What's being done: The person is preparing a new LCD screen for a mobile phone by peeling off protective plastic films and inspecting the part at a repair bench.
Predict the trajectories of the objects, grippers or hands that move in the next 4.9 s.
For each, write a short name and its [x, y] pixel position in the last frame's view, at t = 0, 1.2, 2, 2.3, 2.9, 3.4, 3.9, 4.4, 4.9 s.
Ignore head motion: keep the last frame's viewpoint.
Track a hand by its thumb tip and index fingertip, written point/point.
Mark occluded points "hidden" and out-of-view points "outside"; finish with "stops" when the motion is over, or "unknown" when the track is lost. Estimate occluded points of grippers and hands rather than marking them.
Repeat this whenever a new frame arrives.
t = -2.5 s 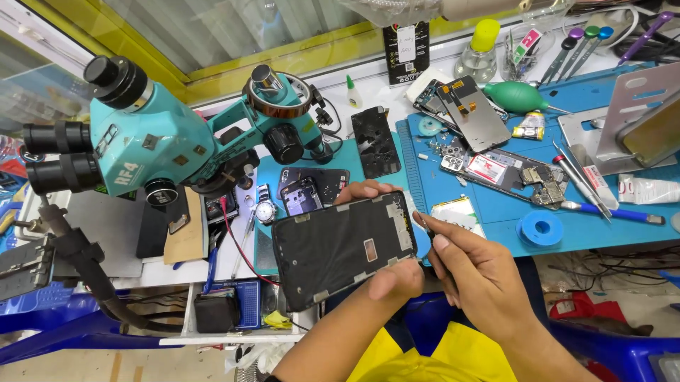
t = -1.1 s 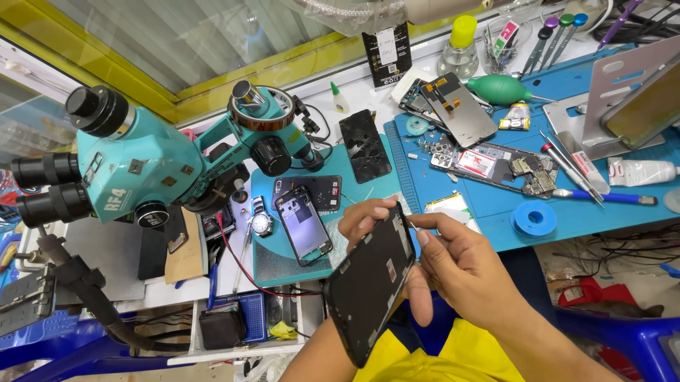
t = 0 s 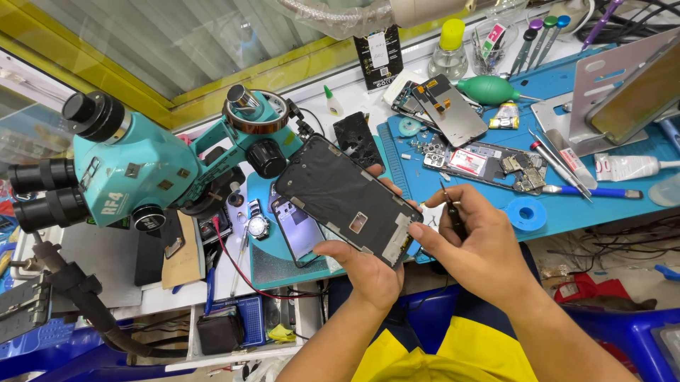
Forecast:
black phone LCD screen assembly: [348, 202] [363, 185] [371, 190] [381, 193] [390, 196] [370, 192] [376, 192] [369, 189] [370, 189]
small black-handled precision tool: [455, 216] [465, 240] [455, 236] [457, 238] [456, 233] [456, 241] [436, 237] [446, 237] [451, 243]
left hand: [318, 249]/[370, 172] [326, 216]/[387, 161] [345, 218]/[394, 172] [349, 211]/[404, 175] [377, 202]/[413, 176] [342, 207]/[390, 174] [354, 214]/[396, 177] [338, 199]/[394, 170] [345, 209]/[392, 174]
right hand: [426, 218]/[433, 209] [446, 234]/[430, 201] [441, 235]/[426, 212] [439, 230]/[426, 231] [438, 223]/[429, 239] [433, 234]/[422, 201] [431, 240]/[421, 201] [434, 231]/[422, 196] [433, 237]/[421, 200]

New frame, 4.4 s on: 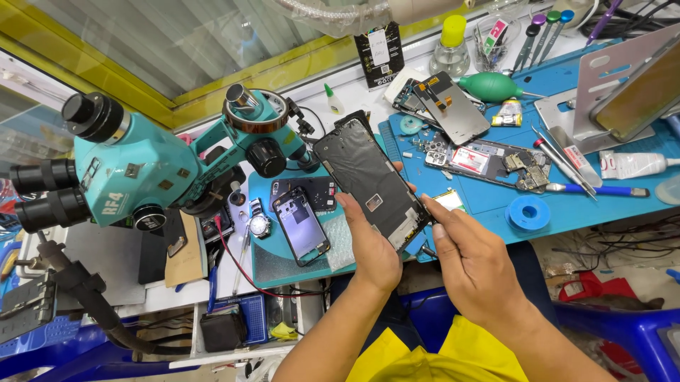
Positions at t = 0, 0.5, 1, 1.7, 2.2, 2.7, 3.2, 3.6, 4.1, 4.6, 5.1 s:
black phone LCD screen assembly: [370, 187] [371, 187] [378, 191] [378, 193] [370, 190] [371, 191] [384, 193] [363, 192] [374, 194] stops
small black-handled precision tool: [448, 236] [453, 241] [439, 235] [435, 226] [434, 237] [456, 209] [436, 185] [453, 229] [442, 195] [481, 179] [452, 211]
left hand: [339, 198]/[395, 167] [346, 207]/[393, 172] [352, 212]/[399, 178] [354, 208]/[401, 179] [343, 204]/[386, 174] [340, 204]/[393, 173] [361, 211]/[401, 194] [355, 206]/[381, 175] [398, 214]/[397, 176] [394, 200]/[388, 179] [395, 200]/[387, 176]
right hand: [435, 229]/[423, 194] [435, 236]/[422, 197] [431, 237]/[421, 202] [427, 229]/[415, 199] [426, 235]/[410, 198] [455, 214]/[432, 186] [421, 201]/[415, 209] [433, 221]/[426, 214] [417, 205]/[413, 199] [472, 199]/[448, 183] [457, 218]/[408, 199]

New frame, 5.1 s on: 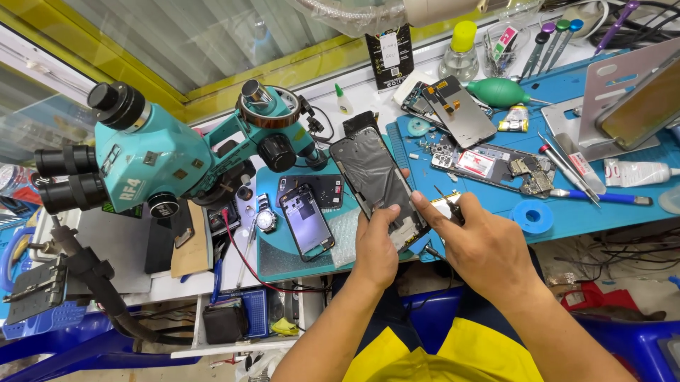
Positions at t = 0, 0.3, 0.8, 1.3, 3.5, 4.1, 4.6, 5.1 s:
black phone LCD screen assembly: [379, 190] [373, 189] [374, 189] [380, 192] [396, 186] [406, 192] [432, 190] [418, 182]
small black-handled precision tool: [455, 211] [453, 213] [448, 235] [451, 236] [471, 217] hidden hidden hidden
left hand: [400, 198]/[393, 176] [404, 199]/[396, 176] [393, 208]/[395, 176] [398, 210]/[398, 174] [414, 206]/[423, 176] [419, 204]/[418, 228] [439, 202]/[457, 210] [425, 210]/[443, 203]
right hand: [460, 218]/[413, 197] [457, 224]/[450, 180] [435, 228]/[418, 196] [437, 230]/[420, 199] [449, 211]/[441, 195] unknown

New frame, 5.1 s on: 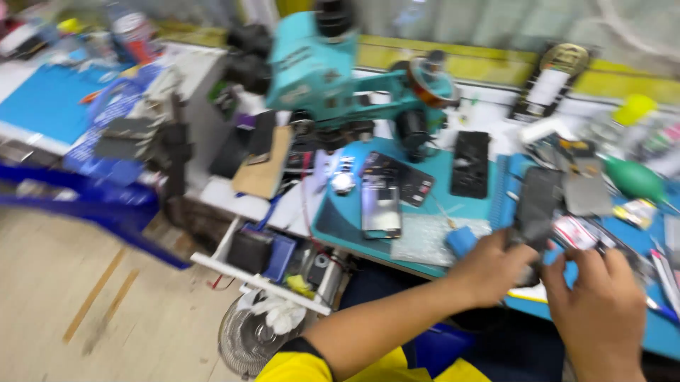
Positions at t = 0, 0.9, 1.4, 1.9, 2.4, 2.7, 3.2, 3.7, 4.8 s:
black phone LCD screen assembly: [537, 218] [536, 207] [531, 202] [526, 197] [507, 207] [505, 205] [512, 205] [516, 217] [517, 226]
small black-handled precision tool: hidden hidden hidden hidden [567, 298] [562, 298] [564, 294] [578, 288] [602, 281]
left hand: [536, 246]/[547, 249] [536, 240]/[538, 245] [537, 222]/[535, 232] [533, 222]/[548, 204] [524, 229]/[539, 198] [523, 228]/[537, 198] [529, 230]/[544, 201] [532, 242]/[550, 216] [530, 246]/[549, 221]

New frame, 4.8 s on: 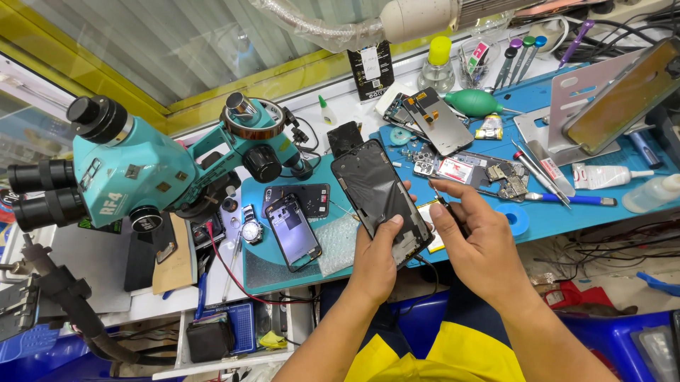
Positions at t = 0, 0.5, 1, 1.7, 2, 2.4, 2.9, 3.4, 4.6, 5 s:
black phone LCD screen assembly: [381, 203] [399, 212] [400, 219] [388, 213] [396, 214] [384, 211] [388, 211] [377, 206] [398, 210] [398, 212]
small black-handled precision tool: [453, 216] [452, 206] [448, 210] [446, 219] [452, 214] [459, 207] [444, 226] [428, 246] [439, 222] [427, 220]
left hand: [397, 215]/[405, 184] [414, 227]/[422, 209] [427, 225]/[425, 201] [404, 217]/[410, 195] [414, 227]/[409, 208] [423, 206]/[411, 200] [407, 218]/[409, 203] [402, 199]/[390, 193] [415, 224]/[415, 207] [414, 235]/[416, 219]
right hand: [440, 208]/[430, 194] [430, 199]/[429, 214] [427, 203]/[423, 212] [422, 224]/[429, 198] [425, 205]/[424, 206] [438, 202]/[434, 203] [430, 200]/[427, 204] [445, 230]/[413, 216] [433, 226]/[416, 201] [428, 224]/[416, 201]

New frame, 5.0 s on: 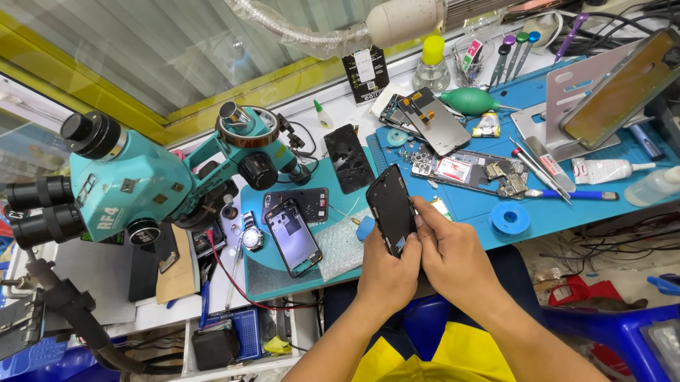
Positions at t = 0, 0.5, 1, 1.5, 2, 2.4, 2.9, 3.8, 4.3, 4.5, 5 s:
black phone LCD screen assembly: [394, 214] [393, 215] [392, 215] [376, 217] [380, 213] [396, 228] [381, 214] [361, 209] [368, 211] [370, 212] [383, 214]
small black-handled precision tool: [423, 221] [422, 221] [423, 212] [445, 209] [461, 196] [474, 185] [457, 211] [428, 241] [431, 242] [431, 241] [421, 222]
left hand: [411, 237]/[413, 220] [409, 239]/[413, 222] [407, 237]/[410, 223] [399, 228]/[402, 194] [406, 224]/[407, 191] [418, 241]/[425, 206] [411, 239]/[402, 197] [385, 217]/[387, 189] [396, 224]/[400, 192] [398, 227]/[402, 194] [408, 232]/[415, 206]
right hand: [425, 225]/[412, 203] [422, 223]/[410, 203] [423, 213]/[410, 203] [436, 204]/[428, 177] [459, 226]/[437, 184] [469, 174]/[465, 151] [426, 216]/[462, 163] [417, 239]/[407, 200] [420, 237]/[408, 200] [419, 237]/[408, 203] [416, 230]/[411, 215]

